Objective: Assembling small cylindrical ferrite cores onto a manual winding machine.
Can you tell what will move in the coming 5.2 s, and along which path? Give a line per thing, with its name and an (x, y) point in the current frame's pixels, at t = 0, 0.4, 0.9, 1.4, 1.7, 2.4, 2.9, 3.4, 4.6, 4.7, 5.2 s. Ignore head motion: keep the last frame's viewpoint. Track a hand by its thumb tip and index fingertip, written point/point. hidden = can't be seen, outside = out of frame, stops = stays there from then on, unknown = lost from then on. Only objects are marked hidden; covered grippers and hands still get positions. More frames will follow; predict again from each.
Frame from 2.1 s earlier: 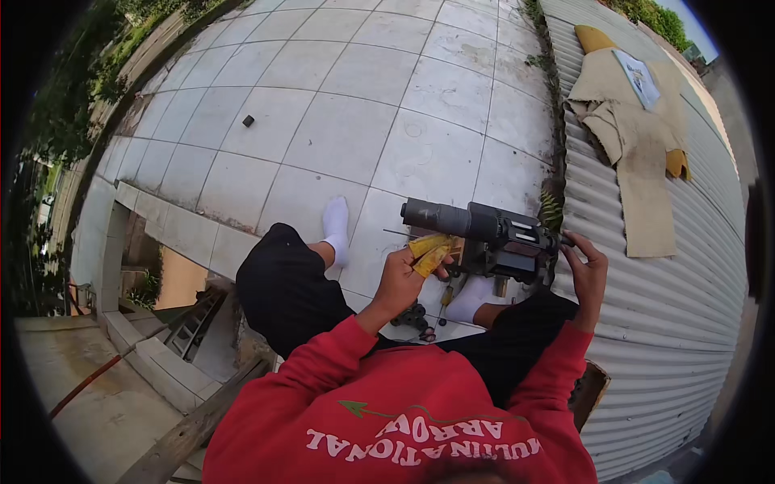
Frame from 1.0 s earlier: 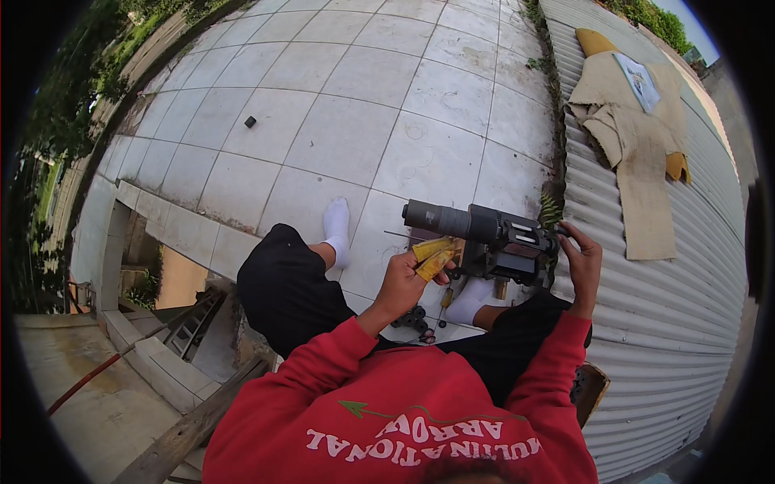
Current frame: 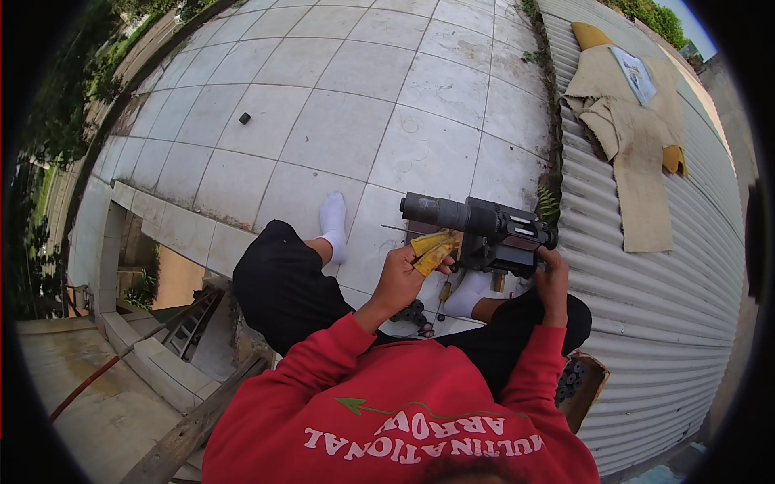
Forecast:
left hand: (441, 254)/(449, 247) (441, 252)/(447, 245) (434, 267)/(441, 256) (430, 281)/(439, 273) (428, 286)/(434, 275) (417, 302)/(422, 295) (385, 320)/(387, 314) (404, 287)/(406, 272) (378, 271)/(378, 262) stops
right hand: (531, 263)/(536, 249) (537, 268)/(541, 252) (405, 301)/(418, 277) (399, 291)/(410, 267) (405, 297)/(412, 279) (416, 271)/(418, 263) (412, 291)/(401, 284) (403, 313)/(397, 310) (545, 409)/(554, 407) (548, 409)/(559, 408) (562, 387)/(578, 383)

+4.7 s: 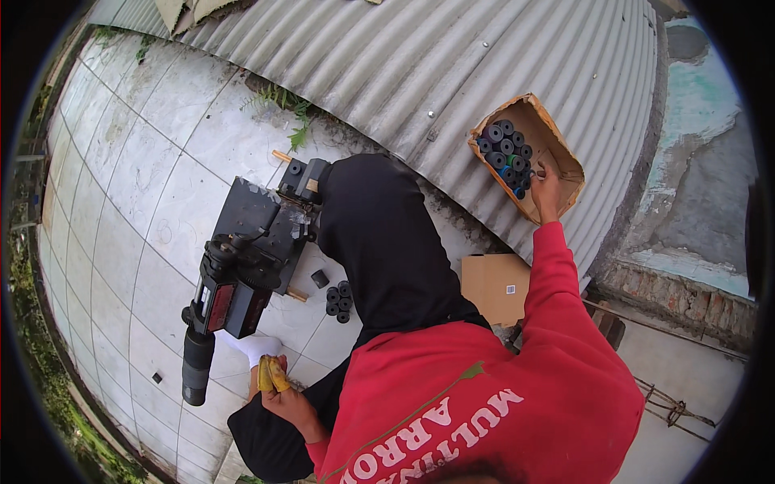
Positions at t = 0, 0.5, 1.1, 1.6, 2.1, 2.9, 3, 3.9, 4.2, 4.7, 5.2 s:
dark grey cylindrical spool: (505, 127) (505, 127) (508, 123) (510, 122) (485, 184) (317, 312) (314, 315) (273, 414) stops
black hand-cranked winding machine: (240, 276) (240, 276) (240, 276) (240, 276) (240, 276) (240, 276) (240, 276) (248, 236) (248, 235) (247, 243) (246, 245)
left hand: (272, 367)/(269, 356) (275, 368)/(270, 358) (275, 369)/(272, 358) (276, 369)/(271, 358) (284, 374)/(280, 363) (325, 370)/(314, 360) (325, 370)/(314, 360) (326, 359)/(317, 348) (291, 347)/(281, 336) (241, 335)/(231, 321) (236, 344)/(224, 330)
right hand: (531, 176)/(538, 161) (515, 146)/(521, 123) (513, 128)/(516, 116) (520, 124)/(515, 118) (514, 195)/(488, 142) (323, 312)/(312, 312) (322, 314)/(306, 317) (306, 183)/(278, 178) (307, 184)/(293, 180) (311, 188)/(296, 181) (306, 183)/(284, 174)

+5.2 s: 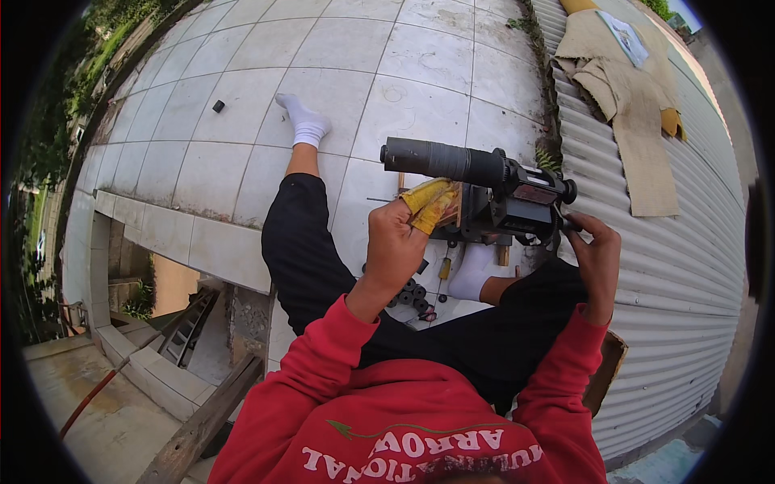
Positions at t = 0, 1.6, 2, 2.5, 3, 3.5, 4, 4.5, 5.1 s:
black hand-cranked winding machine: (501, 194) (506, 191) (506, 191) (506, 191) (506, 191) (502, 197) (502, 196) (503, 191) (481, 192)
left hand: (439, 204)/(441, 187) (425, 162)/(433, 148) (424, 163)/(434, 148) (384, 149)/(384, 112) (408, 288)/(417, 271) (420, 291)/(429, 278) (440, 229)/(450, 218) (439, 226)/(450, 216) (432, 232)/(442, 221)
right hand: (571, 232)/(571, 213) (465, 195)/(475, 167) (400, 204)/(415, 188) (404, 238)/(409, 232) (409, 317)/(408, 305) (561, 252)/(561, 220) (572, 238)/(570, 220) (567, 180)/(564, 155) (454, 142)/(443, 142)

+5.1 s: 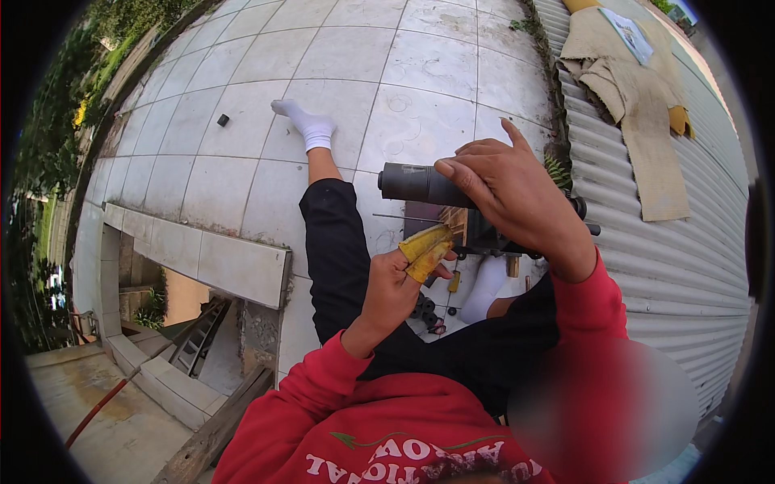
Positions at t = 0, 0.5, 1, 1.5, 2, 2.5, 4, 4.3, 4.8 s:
black hand-cranked winding machine: (484, 215) (483, 218) (481, 219) (490, 224) (501, 213) stops
left hand: (436, 254)/(447, 241) (435, 266)/(446, 251) (397, 240)/(406, 223) (411, 173)/(428, 150) (413, 182)/(443, 161) (380, 183)/(385, 136) (413, 316)/(423, 306) (413, 326)/(419, 319) (401, 335)/(402, 334)
right hand: (455, 164)/(445, 162) (459, 165)/(453, 164) (456, 174)/(446, 167) (468, 168)/(457, 154) (445, 217)/(455, 195) (461, 176)/(468, 168) (457, 359)/(449, 347) (610, 255)/(605, 240) (571, 248)/(573, 217)

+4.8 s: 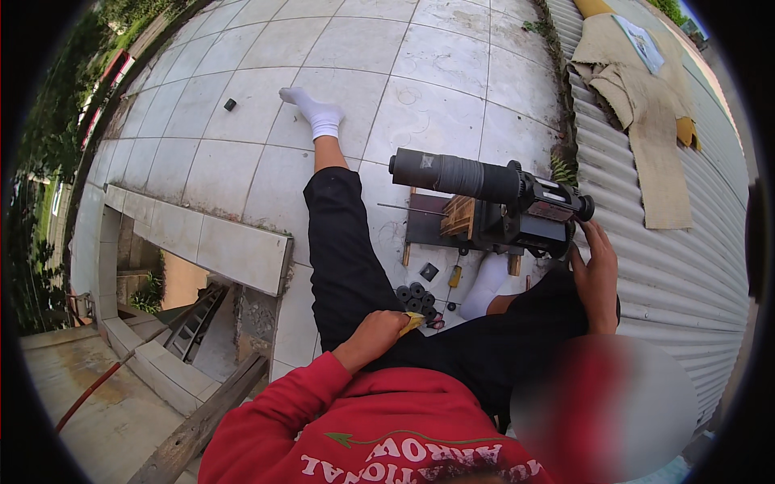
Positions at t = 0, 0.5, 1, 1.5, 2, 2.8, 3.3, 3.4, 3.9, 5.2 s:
black hand-cranked winding machine: (516, 207) (514, 207) (508, 208) (514, 208) (506, 214) (499, 212) stops
left hand: (400, 327)/(401, 326) (400, 322)/(399, 322) (414, 262)/(427, 254) (447, 216)/(458, 205) (443, 229)/(450, 215) (441, 230)/(447, 217) (437, 228)/(444, 215) (438, 227)/(443, 214) (439, 222)/(446, 210) (442, 216)/(448, 205)
right hand: (575, 248)/(579, 217) (568, 238)/(565, 226) (570, 252)/(573, 245) (580, 250)/(585, 237) (471, 183)/(474, 143) (460, 189)/(458, 151) (453, 184)/(461, 152) (455, 189)/(460, 154) (459, 184)/(460, 148) (455, 187)/(457, 149)

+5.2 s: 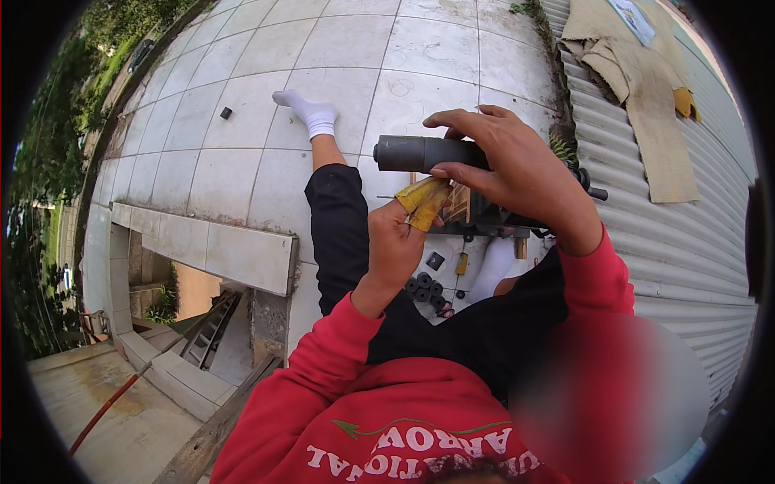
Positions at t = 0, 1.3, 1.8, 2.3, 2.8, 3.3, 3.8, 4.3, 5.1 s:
black hand-cranked winding machine: (489, 196) (499, 194) (512, 185) stops
left hand: (436, 202)/(442, 190) (418, 134)/(428, 135) (444, 150)/(447, 137) (446, 151)/(446, 137) (429, 135)/(431, 133) (430, 157)/(429, 133) (423, 153)/(427, 139) (417, 161)/(425, 144) (397, 163)/(405, 141)
right hand: (442, 171)/(441, 132) (446, 160)/(435, 90) (450, 170)/(446, 92) (450, 213)/(460, 192) (439, 189)/(432, 184) (441, 181)/(432, 176) (438, 242)/(429, 237) (573, 248)/(571, 247) (545, 242)/(536, 242)

